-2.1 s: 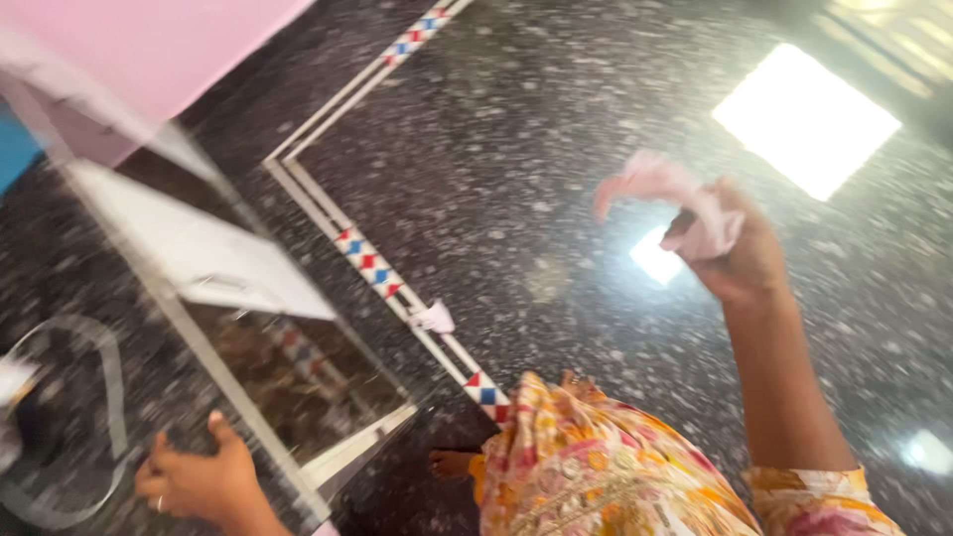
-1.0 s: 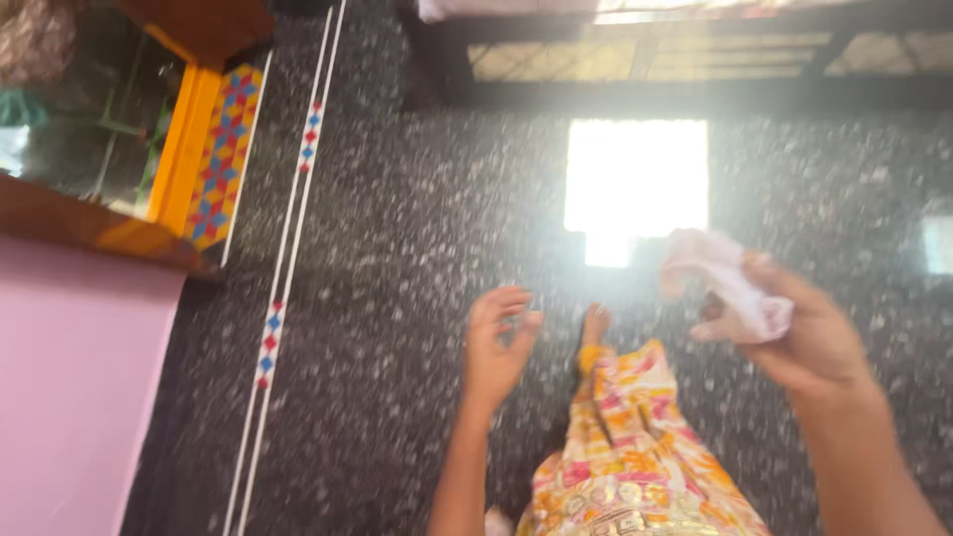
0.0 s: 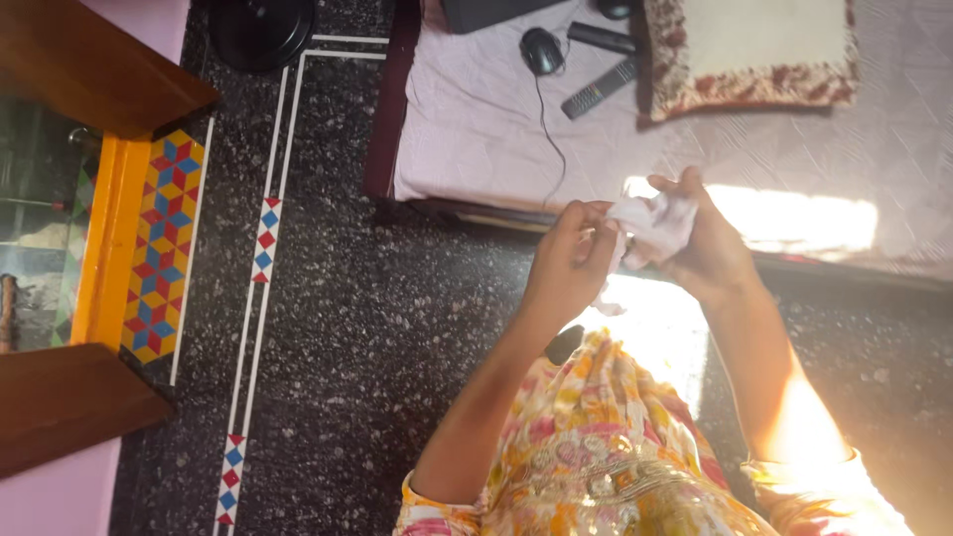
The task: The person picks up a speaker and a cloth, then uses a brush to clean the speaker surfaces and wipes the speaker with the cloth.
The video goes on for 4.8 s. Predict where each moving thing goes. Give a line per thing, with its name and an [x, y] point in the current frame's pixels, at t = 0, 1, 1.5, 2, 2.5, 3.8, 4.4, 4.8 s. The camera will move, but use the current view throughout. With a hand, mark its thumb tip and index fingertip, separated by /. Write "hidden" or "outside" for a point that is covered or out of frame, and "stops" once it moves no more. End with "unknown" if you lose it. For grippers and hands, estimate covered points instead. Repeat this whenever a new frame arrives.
pale pink cloth: [649, 231] [562, 226] [536, 284] [450, 310] outside outside outside outside
black and silver speaker with cord: [614, 7] [683, 135] [695, 201] [531, 255] [432, 429] outside outside outside
left hand: [611, 228]/[603, 218] [549, 230]/[547, 216] [514, 283]/[519, 285] [422, 299]/[442, 288] [343, 518]/[363, 482] outside outside outside
right hand: [682, 179]/[647, 189] [657, 168]/[692, 113] [700, 231]/[741, 180] [571, 298]/[560, 218] [461, 481]/[384, 431] outside outside outside

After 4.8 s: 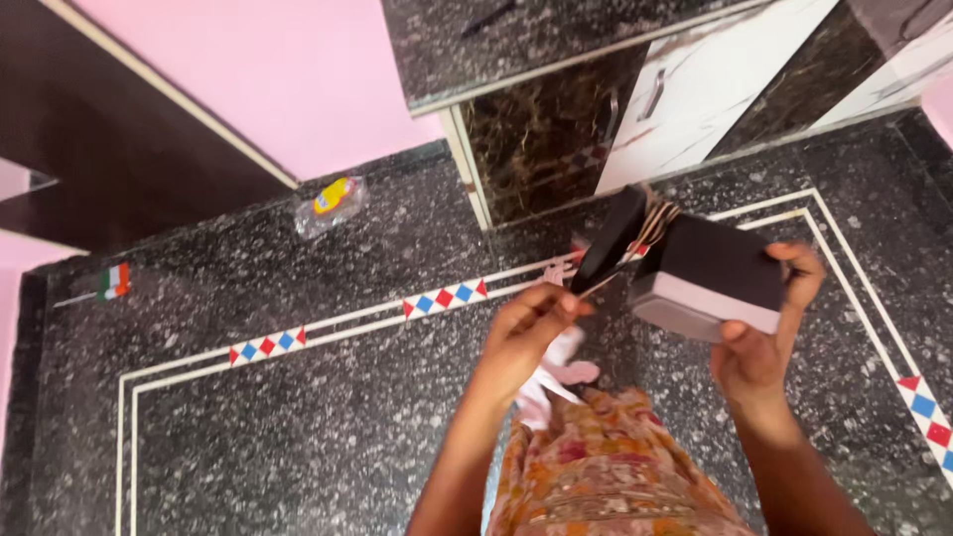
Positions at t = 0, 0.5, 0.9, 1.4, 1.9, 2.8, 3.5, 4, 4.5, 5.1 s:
pale pink cloth: [551, 375] [576, 339] [596, 309] [575, 240] [479, 182] [473, 156] [531, 176] [573, 191] [502, 158] [429, 123]
black and silver speaker with cord: [703, 275] [718, 230] [711, 194] [779, 184] [808, 220] [811, 216] [796, 213] [803, 216] [754, 242] [728, 234]
left hand: [556, 296]/[585, 308] [456, 203]/[447, 190] [636, 249]/[629, 191] [605, 139]/[594, 157] [483, 97]/[469, 109] [578, 152]/[588, 109] [672, 224]/[655, 231] [578, 142]/[557, 157] outside outside
right hand: [741, 328]/[778, 259] [816, 260]/[765, 196] [791, 238]/[787, 174] [804, 235]/[866, 169] [876, 280]/[893, 224] [870, 286]/[895, 226] [801, 263]/[877, 209] [831, 287]/[882, 212] [840, 277]/[814, 200] [799, 247]/[790, 191]

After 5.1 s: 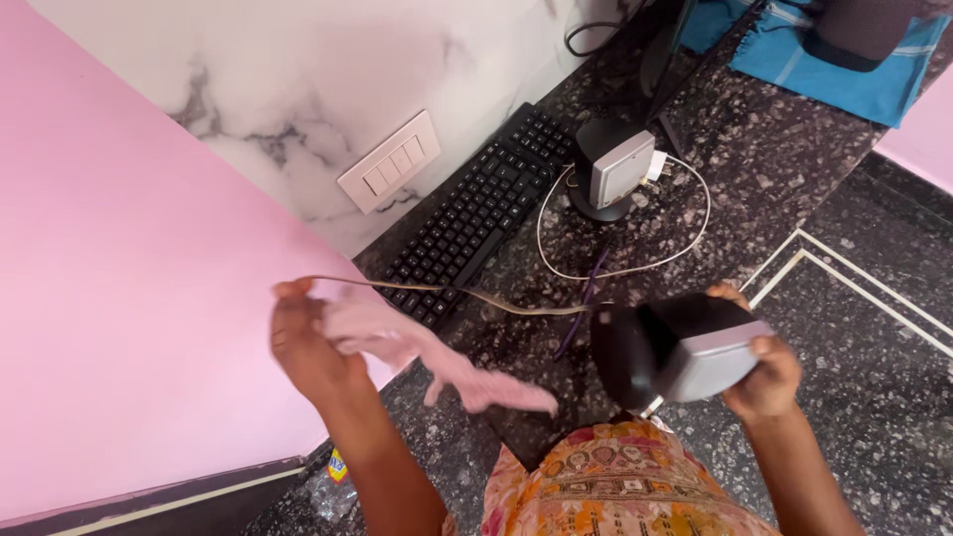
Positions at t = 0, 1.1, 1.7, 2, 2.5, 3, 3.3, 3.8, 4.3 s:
pale pink cloth: [424, 354] [401, 391] [457, 413] [457, 404] [462, 412] [675, 343] [703, 229] [716, 237] [716, 237]
black and silver speaker with cord: [692, 348] [648, 288] [562, 300] [574, 305] [582, 303] [569, 313] [579, 319] [598, 306] [609, 315]
purple toothbrush: [581, 304] [581, 304] [581, 304] [614, 325] [650, 319] [656, 335] [747, 243] [672, 389] [678, 414]
left hand: [291, 300]/[316, 301] [383, 363]/[379, 358] [581, 359]/[522, 269] [597, 345]/[549, 272] [604, 355]/[531, 307] [697, 386]/[714, 338] [622, 389]/[624, 268] [647, 339]/[594, 255] [639, 354]/[599, 261]
right hand: [750, 340]/[717, 296] [672, 289]/[689, 243] [567, 313]/[558, 250] [610, 338]/[616, 308] [647, 337]/[661, 308] [664, 365]/[660, 336] [714, 240]/[762, 187] [677, 324]/[655, 333] [668, 342]/[663, 372]

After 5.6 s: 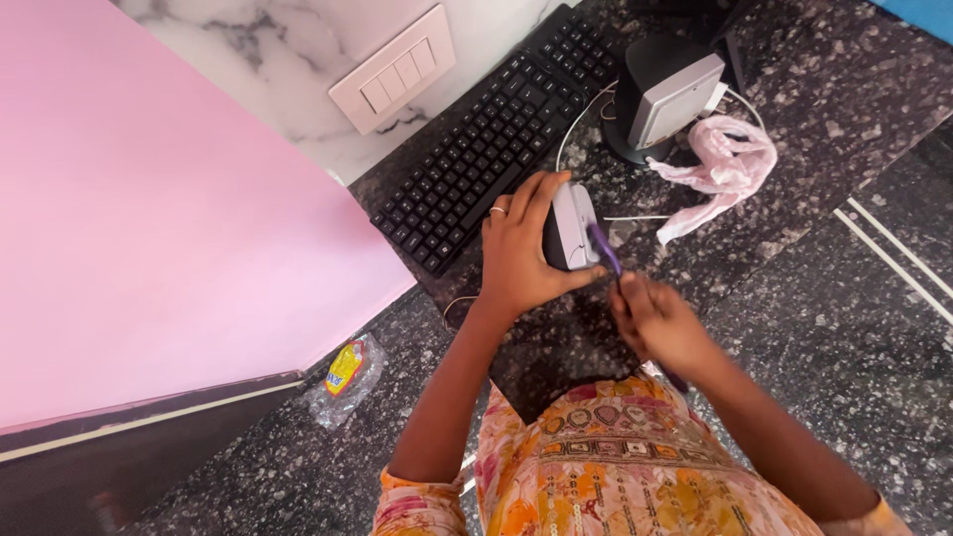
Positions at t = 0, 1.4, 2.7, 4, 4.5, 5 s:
black and silver speaker with cord: [569, 226] [538, 207] [543, 182] [548, 182] [546, 184] [538, 189]
purple toothbrush: [622, 286] [581, 214] [583, 186] [611, 176] [634, 187] [604, 172]
left hand: [596, 275]/[565, 175] [548, 264]/[531, 173] [550, 221]/[540, 158] [554, 217]/[542, 157] [553, 209]/[528, 154] [521, 175]/[509, 176]
right hand: [626, 279]/[624, 317] [585, 216]/[577, 235] [596, 182]/[603, 201] [616, 171]/[623, 186] [639, 191]/[646, 196] [611, 173]/[603, 208]

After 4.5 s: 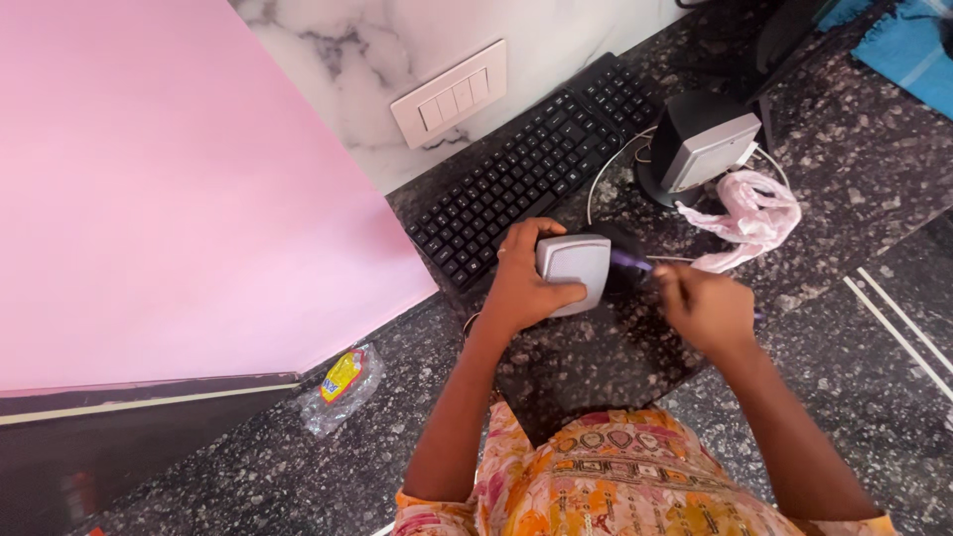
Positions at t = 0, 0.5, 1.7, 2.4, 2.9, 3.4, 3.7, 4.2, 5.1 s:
black and silver speaker with cord: [576, 271] [562, 267] [569, 259] [583, 246] [585, 247] [587, 252] [590, 252] [591, 257] [597, 257]
purple toothbrush: [655, 271] [628, 255] [629, 301] [623, 299] [624, 300] [641, 284] [598, 316] [637, 287] [603, 286]
left hand: [577, 291]/[556, 231] [545, 250]/[528, 242] [542, 233]/[537, 237] [552, 224]/[545, 228] [554, 222]/[544, 229] [528, 230]/[545, 233] [527, 234]/[531, 229] [531, 238]/[550, 235] [534, 242]/[556, 241]
right hand: [661, 276]/[666, 280] [636, 257]/[622, 287] [627, 314]/[626, 342] [628, 310]/[636, 310] [624, 310]/[635, 321] [644, 297]/[656, 306] [610, 323]/[625, 334] [642, 296]/[657, 308] [609, 298]/[626, 304]

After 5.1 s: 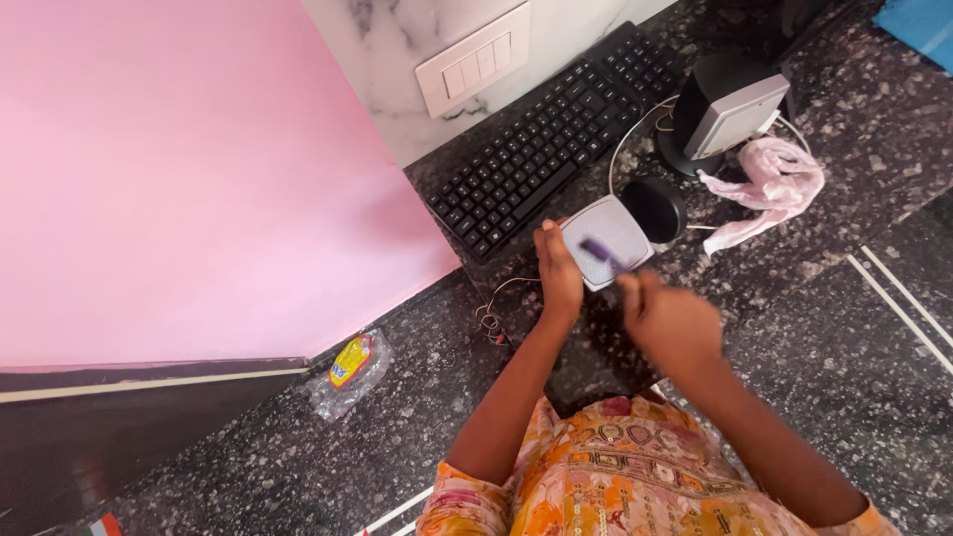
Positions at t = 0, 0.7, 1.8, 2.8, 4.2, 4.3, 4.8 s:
purple toothbrush: [616, 268] [636, 240] [638, 256] [675, 249] [656, 261] [670, 254] [665, 251]
left hand: [545, 225]/[567, 225] [544, 228]/[565, 223] [623, 270]/[578, 230] stops
right hand: [623, 280]/[639, 286] [634, 254]/[651, 261] [640, 271]/[653, 277] [679, 261]/[689, 277] [660, 276]/[670, 286] [676, 267]/[680, 274] [669, 263]/[670, 267]

